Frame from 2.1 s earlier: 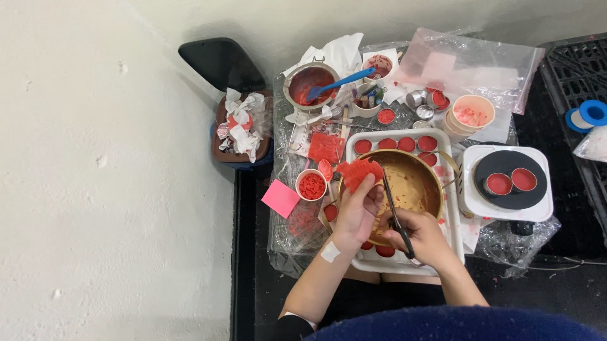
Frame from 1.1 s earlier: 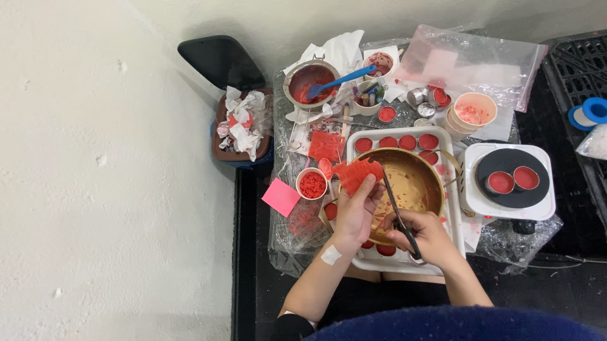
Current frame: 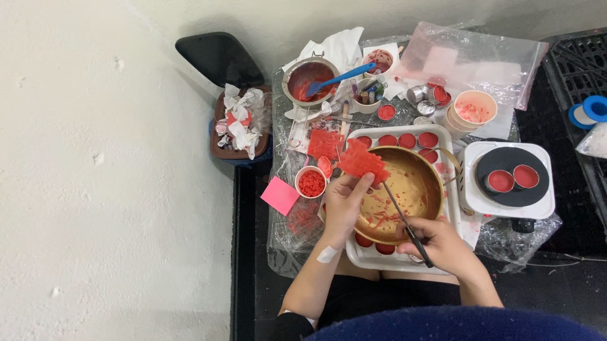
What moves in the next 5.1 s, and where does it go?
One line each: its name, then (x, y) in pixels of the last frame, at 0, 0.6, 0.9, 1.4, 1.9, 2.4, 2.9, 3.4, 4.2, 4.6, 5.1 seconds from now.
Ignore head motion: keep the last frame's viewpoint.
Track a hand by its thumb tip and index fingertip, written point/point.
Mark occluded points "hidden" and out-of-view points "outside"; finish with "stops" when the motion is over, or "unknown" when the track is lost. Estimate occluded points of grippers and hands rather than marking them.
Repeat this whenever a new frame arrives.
red wax sheet: (363, 163) (372, 161) (381, 157) (395, 166) (395, 178) (396, 174) (384, 175) (387, 181) (384, 186) (368, 166) (365, 171)
black-handled scissors: (406, 225) (406, 228) (408, 225) (410, 228) (409, 231) (410, 228) (402, 222) (428, 175) (425, 174) (444, 186) (401, 218)
left hand: (370, 177)/(374, 177) (369, 182)/(374, 176) (370, 184)/(364, 163) (378, 194)/(376, 165) (370, 197)/(383, 175) (372, 193)/(375, 182) (362, 186)/(365, 174) (365, 188)/(367, 178) (370, 191)/(367, 167) (370, 179)/(368, 162) (370, 175)/(374, 166)
right hand: (396, 248)/(401, 237) (398, 251)/(404, 241) (399, 250)/(407, 242) (399, 251)/(405, 242) (399, 253)/(405, 247) (402, 252)/(406, 243) (393, 245)/(403, 233) (396, 188)/(413, 175) (396, 193)/(408, 179) (431, 196)/(422, 190) (390, 231)/(396, 232)

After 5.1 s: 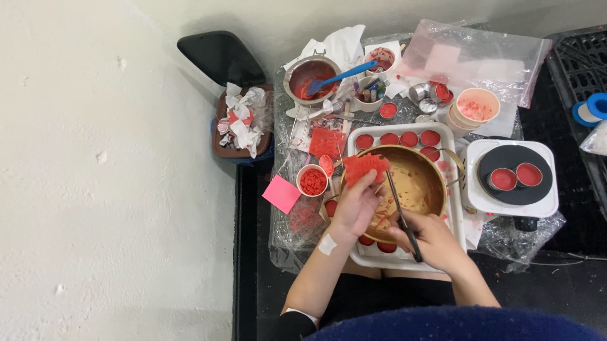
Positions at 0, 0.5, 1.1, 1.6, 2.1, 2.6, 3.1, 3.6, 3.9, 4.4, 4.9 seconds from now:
red wax sheet: (365, 170) (367, 171) (363, 174) (358, 170) (355, 160) (362, 157) (366, 158) (380, 178) (396, 162) (402, 177) (400, 175)
black-handled scissors: (401, 217) (400, 218) (403, 222) (401, 221) (401, 222) (402, 225) (402, 227) (407, 232) (409, 220) stops
left hand: (371, 173)/(374, 164) (372, 174)/(376, 166) (375, 180)/(374, 167) (369, 177)/(367, 167) (363, 173)/(367, 169) (365, 174)/(368, 175) (366, 177)/(369, 175) (369, 190)/(366, 191) (369, 186)/(357, 156) (375, 183)/(376, 167) (378, 183)/(371, 171)
right hand: (390, 230)/(396, 231) (388, 231)/(393, 232) (391, 236)/(397, 239) (388, 235)/(399, 241) (392, 240)/(403, 243) (393, 243)/(404, 244) (393, 246)/(404, 245) (401, 250)/(411, 251) (398, 238)/(408, 243) (399, 243)/(408, 242) (396, 241)/(407, 239)

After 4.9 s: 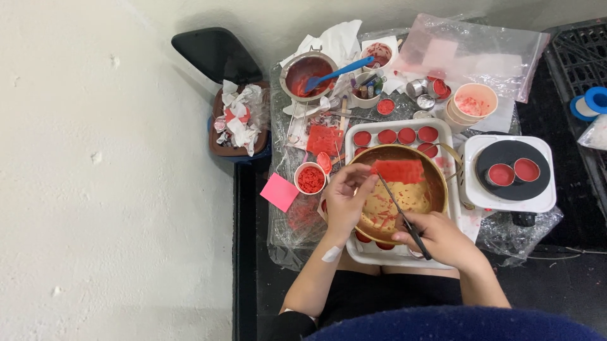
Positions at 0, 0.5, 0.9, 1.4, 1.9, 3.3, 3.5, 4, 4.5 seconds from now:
red wax sheet: (397, 171) (383, 186) (383, 191) (378, 157) (378, 157) (383, 162) (389, 164) (375, 182) (379, 190)
black-handled scissors: (404, 219) (402, 221) (402, 223) (410, 211) (415, 200) (411, 154) (440, 159) (420, 207) (415, 218)
left hand: (375, 180)/(369, 168) (365, 178)/(368, 171) (365, 186)/(369, 177) (360, 179)/(365, 169) (311, 179)/(313, 169) (375, 177)/(370, 142) (376, 177)/(363, 148) (374, 179)/(378, 169) (380, 185)/(386, 179)
right hand: (394, 238)/(406, 235) (393, 243)/(403, 235) (393, 244)/(404, 238) (396, 229)/(406, 224) (397, 215)/(409, 202) (391, 171)/(407, 155) (398, 176)/(416, 162) (419, 226)/(412, 217) (416, 242)/(404, 230)

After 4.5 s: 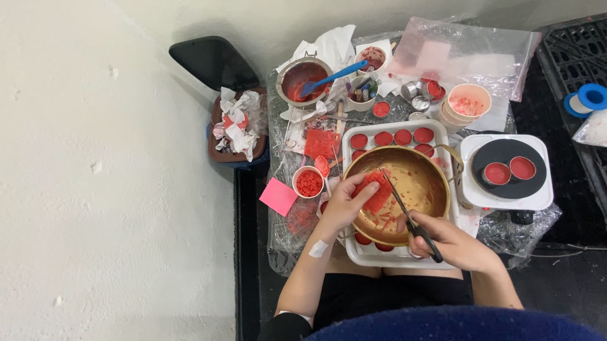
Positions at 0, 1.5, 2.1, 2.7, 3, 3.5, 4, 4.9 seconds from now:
red wax sheet: (374, 191) (367, 188) (361, 176) (359, 169) (362, 172) (366, 176) (359, 175) (361, 176)
left hand: (375, 186)/(381, 180) (375, 185)/(374, 170) (362, 173)/(363, 162) (363, 170)/(361, 158) (368, 176)/(365, 162) (370, 176)/(370, 165) (364, 176)/(363, 165) (368, 176)/(371, 171)
right hand: (411, 241)/(399, 230) (411, 245)/(407, 233) (410, 249)/(405, 223) (407, 249)/(404, 224) (408, 249)/(404, 224) (405, 245)/(402, 220) (413, 247)/(408, 217) (419, 242)/(411, 214)

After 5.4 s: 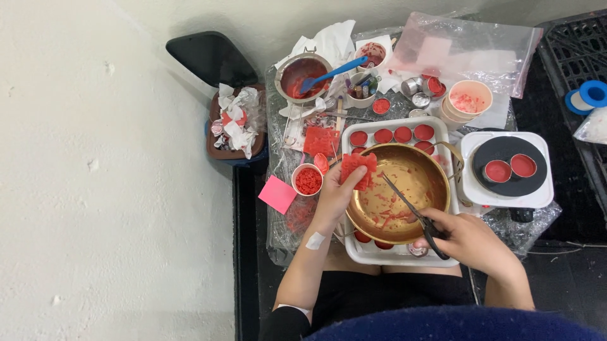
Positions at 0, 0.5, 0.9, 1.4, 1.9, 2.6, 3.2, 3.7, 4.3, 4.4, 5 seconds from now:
red wax sheet: (358, 171) (361, 174) (360, 173) (361, 174) (362, 174) (366, 169) (374, 163) (373, 170) (381, 168) (381, 170) (386, 174)
left hand: (362, 169)/(365, 161) (368, 174)/(371, 165) (367, 173)/(371, 165) (369, 172)/(372, 165) (371, 174)/(373, 165) (372, 173)/(377, 165) (374, 182)/(381, 183) (375, 188)/(372, 183) (381, 190)/(375, 171) (381, 185)/(377, 172) (380, 185)/(380, 175)
right hand: (411, 244)/(415, 212) (418, 243)/(409, 213) (413, 245)/(408, 215) (410, 244)/(405, 215) (409, 243)/(409, 214) (420, 247)/(412, 221) stops

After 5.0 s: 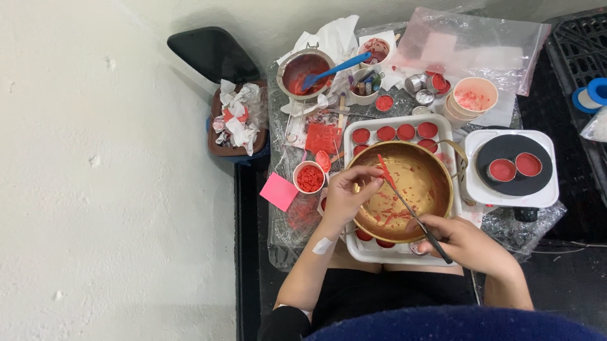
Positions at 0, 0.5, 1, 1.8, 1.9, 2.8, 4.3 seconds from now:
red wax sheet: (387, 172) (382, 173) (384, 171) (380, 189) (383, 189) (395, 190) (386, 178)
black-handled scissors: (419, 223) (420, 224) (416, 222) (420, 225) (420, 221) (417, 185) (454, 175)
left hand: (380, 184)/(380, 174) (375, 182)/(375, 172) (375, 178)/(377, 169) (366, 186)/(373, 176) (359, 182)/(366, 175) (386, 207)/(390, 180) (374, 185)/(375, 176)
right hand: (416, 249)/(411, 222) (416, 249)/(408, 227) (410, 247)/(407, 219) (412, 248)/(411, 236) (410, 246)/(410, 231) (414, 203)/(414, 176) (412, 192)/(424, 176)

